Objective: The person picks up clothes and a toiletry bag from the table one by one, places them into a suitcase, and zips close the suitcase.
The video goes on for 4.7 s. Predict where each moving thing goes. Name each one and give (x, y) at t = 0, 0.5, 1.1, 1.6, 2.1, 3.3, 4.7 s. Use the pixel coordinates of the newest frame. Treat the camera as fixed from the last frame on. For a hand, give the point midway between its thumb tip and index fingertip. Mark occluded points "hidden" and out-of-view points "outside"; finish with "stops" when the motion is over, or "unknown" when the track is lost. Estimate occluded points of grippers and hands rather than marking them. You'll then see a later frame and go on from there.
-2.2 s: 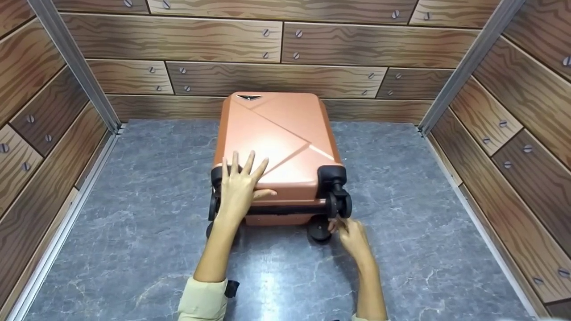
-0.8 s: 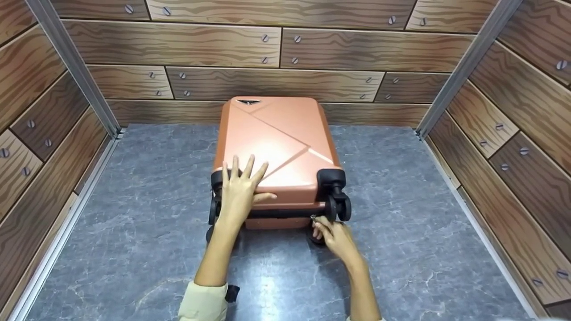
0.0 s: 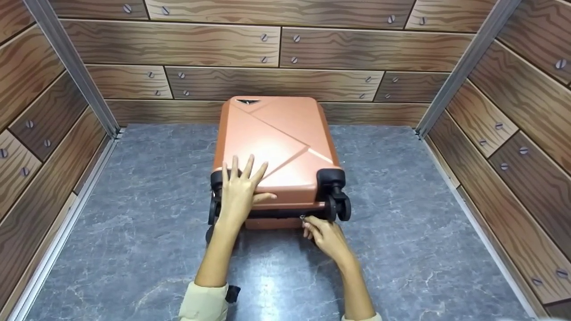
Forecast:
metal suitcase zipper pull: (303, 218) (302, 219) (301, 218) (296, 219) (292, 218) (285, 218) (264, 219)
right hand: (311, 228) (311, 227) (309, 228) (305, 228) (300, 229) (296, 228) (273, 233)

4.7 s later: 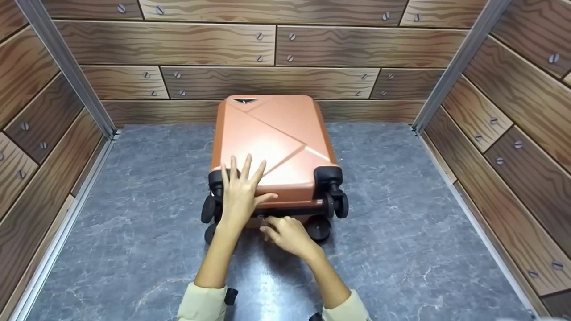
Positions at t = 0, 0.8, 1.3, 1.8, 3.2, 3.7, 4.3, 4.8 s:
left hand: (281, 183) (280, 183) (280, 185) (278, 213) (272, 225) (268, 226) (264, 227) (269, 229)
right hand: (272, 231) (296, 184) (289, 190) stops

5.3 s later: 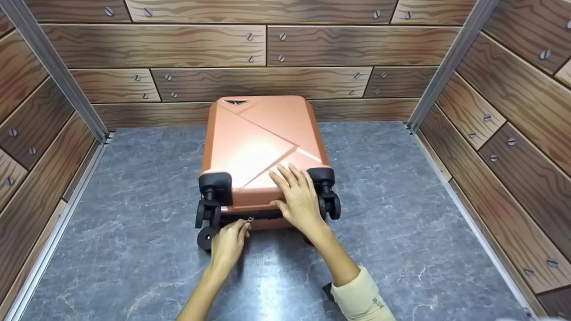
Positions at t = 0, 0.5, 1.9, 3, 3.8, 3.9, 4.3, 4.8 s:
metal suitcase zipper pull: (249, 220) (240, 221) (204, 224) hidden hidden hidden hidden hidden
left hand: (259, 229) (250, 229) (214, 230) (210, 224) (217, 222) stops

